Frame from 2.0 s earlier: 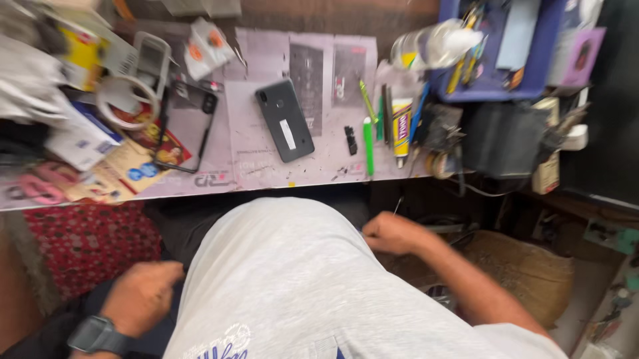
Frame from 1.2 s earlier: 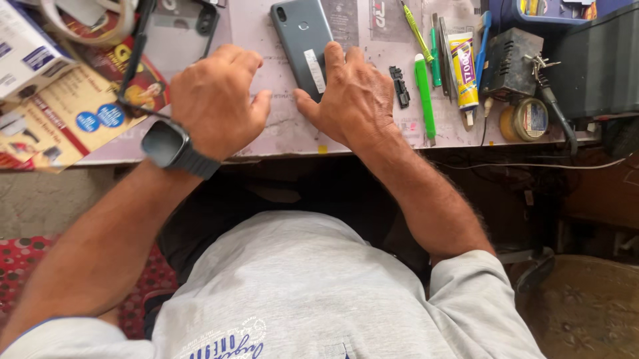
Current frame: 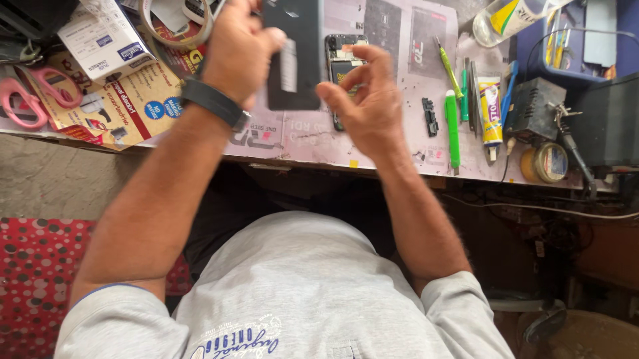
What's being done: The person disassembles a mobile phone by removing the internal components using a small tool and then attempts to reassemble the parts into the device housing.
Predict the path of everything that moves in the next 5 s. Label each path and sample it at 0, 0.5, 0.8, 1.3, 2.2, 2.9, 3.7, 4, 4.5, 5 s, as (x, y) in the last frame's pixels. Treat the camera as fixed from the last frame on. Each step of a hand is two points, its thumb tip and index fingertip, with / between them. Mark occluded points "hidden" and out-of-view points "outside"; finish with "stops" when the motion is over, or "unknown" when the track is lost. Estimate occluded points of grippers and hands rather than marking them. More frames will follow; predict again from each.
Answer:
dark grey phone back cover: (294, 45) (217, 38) (159, 34) (253, 20) (214, 69) stops
phone body with black battery: (345, 76) (345, 76) (352, 73) (349, 74) (355, 79) (351, 83) (346, 96) (347, 99) stops
green utility knife: (452, 131) (452, 131) (452, 131) (452, 131) (452, 131) (522, 138) (376, 180) (365, 181) (363, 178) (361, 174)
left hand: (280, 35)/(269, 9) (194, 35)/(196, 40) (217, 38)/(224, 35) (272, 61)/(277, 35) (345, 83)/(366, 47) (332, 108)/(352, 62) (326, 118)/(345, 76) (325, 119)/(346, 77) (325, 120)/(344, 82) (322, 118)/(345, 84)
right hand: (319, 86)/(354, 50) (382, 108)/(400, 89) (368, 113)/(372, 93) (432, 80)/(435, 77) (489, 106)/(492, 97) (481, 138)/(498, 125) (359, 172)/(360, 162) (351, 183)/(349, 168) (347, 178)/(348, 164) (346, 174)/(346, 160)

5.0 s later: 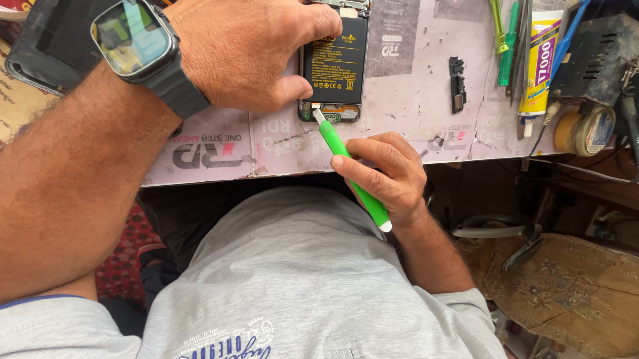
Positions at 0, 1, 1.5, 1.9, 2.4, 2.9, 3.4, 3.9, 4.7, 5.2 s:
green utility knife: (353, 174) (360, 174) (361, 177) (359, 177) (353, 176) (381, 175) (361, 181) (364, 181) (355, 181) (349, 179)
left hand: (297, 86)/(332, 26) (314, 98)/(328, 24) (314, 98)/(326, 28) (311, 105)/(325, 30) (310, 102)/(326, 28) (314, 101)/(333, 24) (312, 81)/(323, 30) (309, 83)/(329, 26) (307, 85)/(332, 21) (303, 85)/(331, 22)
right hand: (334, 165)/(334, 158) (338, 159)/(342, 157) (343, 164)/(342, 161) (343, 166)/(340, 159) (334, 172)/(332, 161) (357, 162)/(365, 156) (339, 175)/(343, 166) (342, 171)/(342, 167) (336, 177)/(335, 169) (333, 175)/(329, 168)

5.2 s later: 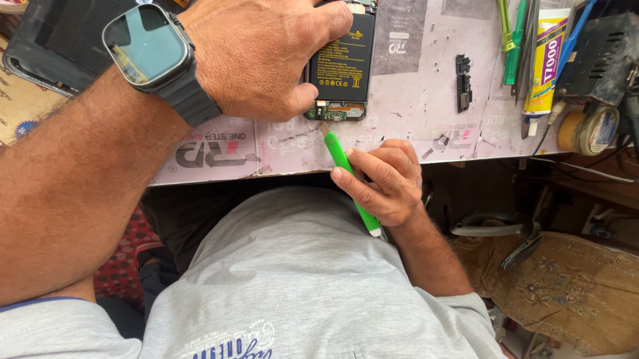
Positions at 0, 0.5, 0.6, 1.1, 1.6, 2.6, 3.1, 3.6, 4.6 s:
phone body with black battery: (341, 56) (343, 56) (346, 56) (346, 55) (344, 58) (340, 58) (360, 32) stops
green utility knife: (350, 181) (382, 184) (385, 181) (395, 175) (407, 164) (407, 154) (408, 152) (408, 152) (465, 156)
left hand: (305, 85)/(334, 20) (306, 82)/(330, 28) (306, 83)/(329, 29) (308, 81)/(332, 34) (306, 82)/(334, 30) (305, 82)/(334, 25) (318, 131)/(321, 95) (297, 116)/(298, 107) (306, 126)/(311, 118)
right hand: (335, 176)/(331, 170) (361, 163)/(371, 160) (365, 162)/(380, 155) (375, 158)/(391, 149) (386, 156)/(396, 139) (408, 152)/(398, 138) (410, 150)/(398, 135) (408, 150)/(397, 136) (446, 148)/(471, 131)

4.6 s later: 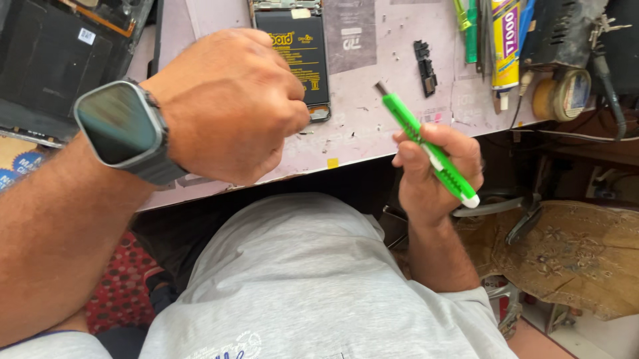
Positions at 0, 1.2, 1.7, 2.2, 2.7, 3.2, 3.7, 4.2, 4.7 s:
green utility knife: (427, 147) (449, 68) stops
left hand: (268, 138)/(271, 130) (302, 101)/(273, 112) (303, 92)/(313, 81) (318, 113)/(329, 74) (320, 106)/(316, 92) (316, 103)/(310, 93) (309, 100)/(306, 96) (313, 104)/(312, 91) (311, 102)/(312, 93)
right hand: (409, 142)/(431, 122) (361, 131)/(373, 77) (352, 110)/(360, 92) (355, 117)/(362, 98) (347, 114)/(355, 94) (348, 109)/(352, 94) (355, 106)/(353, 87) (353, 109)/(358, 97) (346, 110)/(355, 95)

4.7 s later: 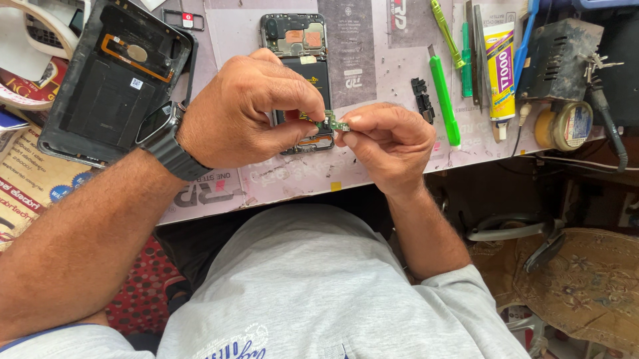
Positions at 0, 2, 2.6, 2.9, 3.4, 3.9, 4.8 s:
left hand: (316, 130)/(315, 122) (317, 127)/(310, 125) (315, 123)/(309, 125) (312, 121)/(309, 123) (311, 119)/(307, 122) (307, 116)/(304, 119) (304, 116)/(301, 119)

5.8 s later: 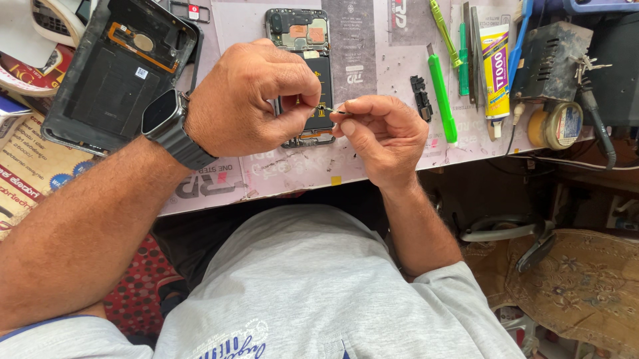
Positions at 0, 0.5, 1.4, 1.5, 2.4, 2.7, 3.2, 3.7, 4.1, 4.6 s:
left hand: (309, 107)/(307, 108) (311, 107)/(314, 105) (307, 105)/(308, 93) (307, 102)/(308, 84) (303, 103)/(309, 102) (301, 103)/(308, 104) (301, 105)/(313, 93) (309, 119)/(318, 101) stops

